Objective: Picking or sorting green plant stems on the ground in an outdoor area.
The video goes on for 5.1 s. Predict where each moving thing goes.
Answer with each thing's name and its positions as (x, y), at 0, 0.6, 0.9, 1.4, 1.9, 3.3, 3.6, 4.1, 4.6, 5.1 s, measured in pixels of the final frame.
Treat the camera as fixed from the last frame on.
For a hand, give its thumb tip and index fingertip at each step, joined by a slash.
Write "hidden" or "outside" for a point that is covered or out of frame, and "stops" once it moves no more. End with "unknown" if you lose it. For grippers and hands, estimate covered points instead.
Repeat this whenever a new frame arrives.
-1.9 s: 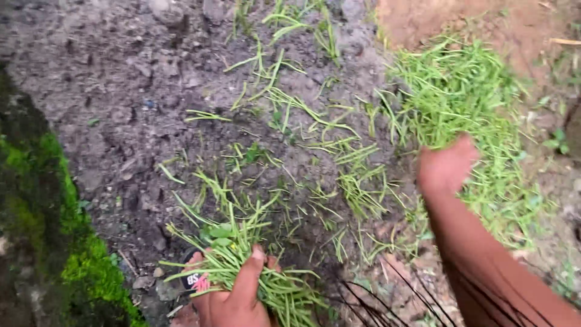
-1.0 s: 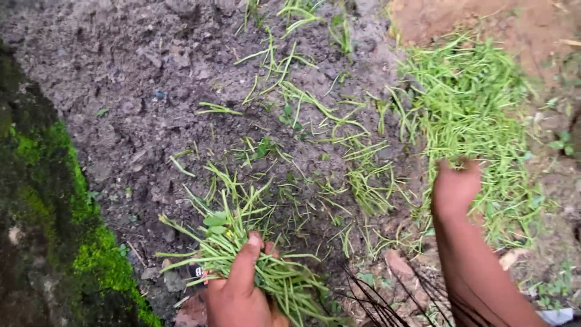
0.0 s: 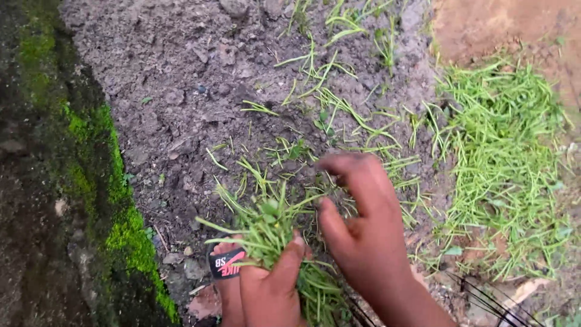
bunch of green stems: (280, 250) (315, 252) (296, 248) (266, 246) (294, 246) (308, 250) (315, 249) (309, 244) (299, 247) (287, 241)
thin green stem with leaf: hidden hidden (422, 180) (447, 175) hidden hidden hidden hidden hidden hidden
left hand: (295, 247)/(292, 236) (338, 266)/(330, 225) (319, 250)/(308, 205) (285, 237)/(274, 207) (312, 236)/(300, 209) (240, 244)/(239, 237) (245, 245)/(244, 234) (241, 245)/(241, 238) (304, 226)/(293, 206) (291, 220)/(279, 197)
right hand: (325, 200)/(325, 164) (453, 179)/(444, 183) (508, 169)/(488, 171) (452, 180)/(429, 183) (359, 242)/(345, 222) (360, 157)/(364, 157) (358, 156)/(366, 151) (354, 160)/(359, 160) (349, 165)/(343, 157) (356, 163)/(356, 158)

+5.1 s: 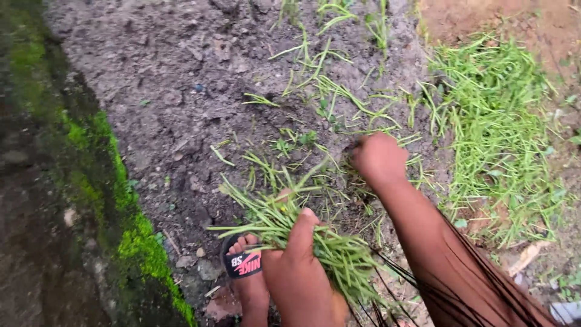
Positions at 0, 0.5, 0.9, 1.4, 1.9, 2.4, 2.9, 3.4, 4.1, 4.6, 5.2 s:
bunch of green stems: (304, 238) (285, 245) (298, 255) (333, 262) (344, 266) (315, 258) (319, 259) (313, 250) (304, 244) stops
left hand: (306, 217)/(290, 195) (287, 218)/(263, 192) (286, 226)/(288, 226) (332, 233)/(318, 208) (356, 240)/(338, 206) (302, 230)/(316, 242) (311, 232)/(317, 231) (303, 228)/(306, 228) (293, 218)/(295, 220) (292, 218)/(286, 211) (296, 217)/(290, 206)
right hand: (358, 155)/(356, 150) (341, 240)/(338, 255) (312, 310)/(307, 305) (470, 266)/(458, 251) (456, 266)/(445, 236) (396, 302)/(401, 292) (396, 283)/(384, 270) (384, 178)/(386, 170) (379, 166)/(382, 167) (369, 159)/(373, 156) (384, 157)/(388, 159)

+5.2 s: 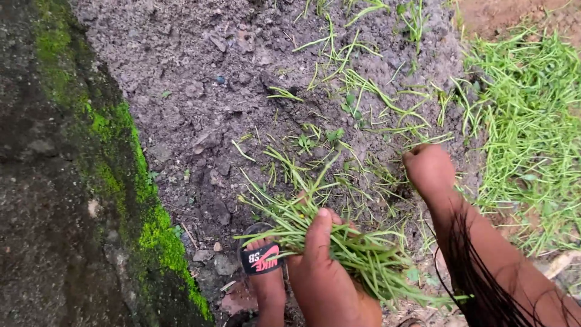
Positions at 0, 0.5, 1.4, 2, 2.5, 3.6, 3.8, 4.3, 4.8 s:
bunch of green stems: (329, 243) (331, 246) (350, 249) (349, 253) (344, 247) (340, 244) (340, 247) (341, 245) (350, 245)
left hand: (319, 214)/(313, 202) (323, 215)/(328, 213) (358, 226)/(338, 196) (345, 227)/(342, 225) (334, 217)/(329, 210) (331, 215)/(331, 210) (288, 227)/(313, 211) (269, 251)/(266, 236) (275, 248)/(275, 239)
right hand: (405, 156)/(409, 158) (394, 147)/(397, 150) (393, 263)/(398, 264) (413, 183)/(418, 180) (397, 161)/(404, 161) (369, 151)/(374, 152) (368, 152)/(373, 151) (372, 147)/(379, 146) (379, 142)/(384, 144)

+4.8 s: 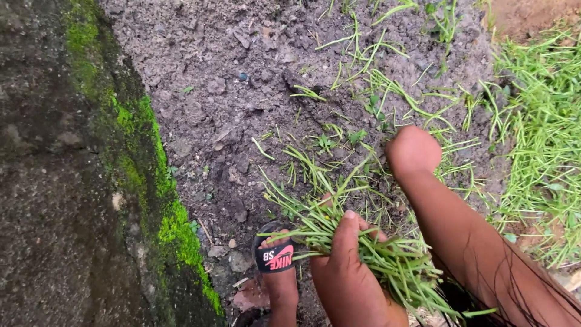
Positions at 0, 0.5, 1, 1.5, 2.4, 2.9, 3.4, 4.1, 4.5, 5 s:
bunch of green stems: (359, 245) (354, 241) (357, 242) (357, 242) (354, 243) (354, 243) (361, 248) (364, 250) (341, 259) (344, 264)
left hand: (283, 245)/(283, 235) (280, 248)/(278, 231) (279, 249)/(277, 231) (279, 252)/(277, 233) (277, 252)/(275, 233) (303, 252)/(298, 234) (363, 223)/(357, 218) (355, 221)/(361, 230) (328, 226)/(339, 238) (316, 231)/(330, 242)
right hand: (398, 144)/(402, 146) (394, 160)/(398, 162) (392, 157)/(396, 157) (380, 167)/(382, 154) (383, 170)/(384, 159) (386, 168)/(380, 152) (382, 182)/(376, 169) (389, 170)/(398, 165) (401, 226)/(411, 230) outside

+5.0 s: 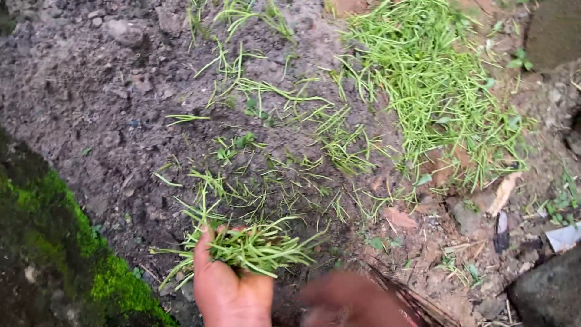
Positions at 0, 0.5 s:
bunch of green stems: (241, 247) (253, 242)
left hand: (204, 228)/(217, 233) (237, 222)/(245, 223)
right hand: outside/(314, 300) (327, 269)/(328, 250)

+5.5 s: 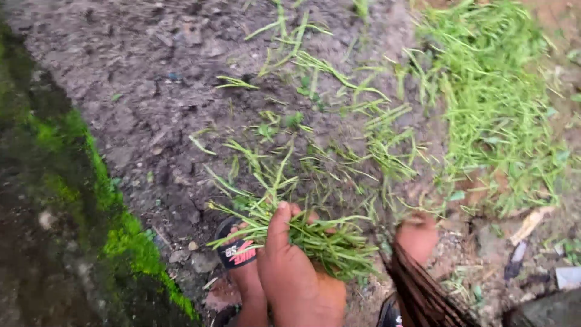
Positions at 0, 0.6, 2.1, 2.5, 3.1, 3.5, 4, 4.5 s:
bunch of green stems: (300, 238) (318, 247) (312, 240) (323, 233) (322, 234) (310, 244) (298, 246) (230, 237)
curved green stem: hidden hidden hidden (359, 172) (400, 108) (341, 218) hidden hidden
left hand: (282, 211)/(288, 212) (304, 218)/(313, 226) (316, 218)/(301, 193) (345, 220)/(319, 185) (331, 214)/(324, 197) (304, 214)/(309, 204) (288, 215)/(295, 215) (214, 209)/(215, 204)
right hand: (404, 223)/(408, 215) (377, 257)/(377, 261) (371, 179)/(361, 178) (389, 168)/(397, 126) (433, 142)/(433, 130) (382, 241)/(378, 234) (380, 220)/(376, 215) (298, 226)/(299, 230)

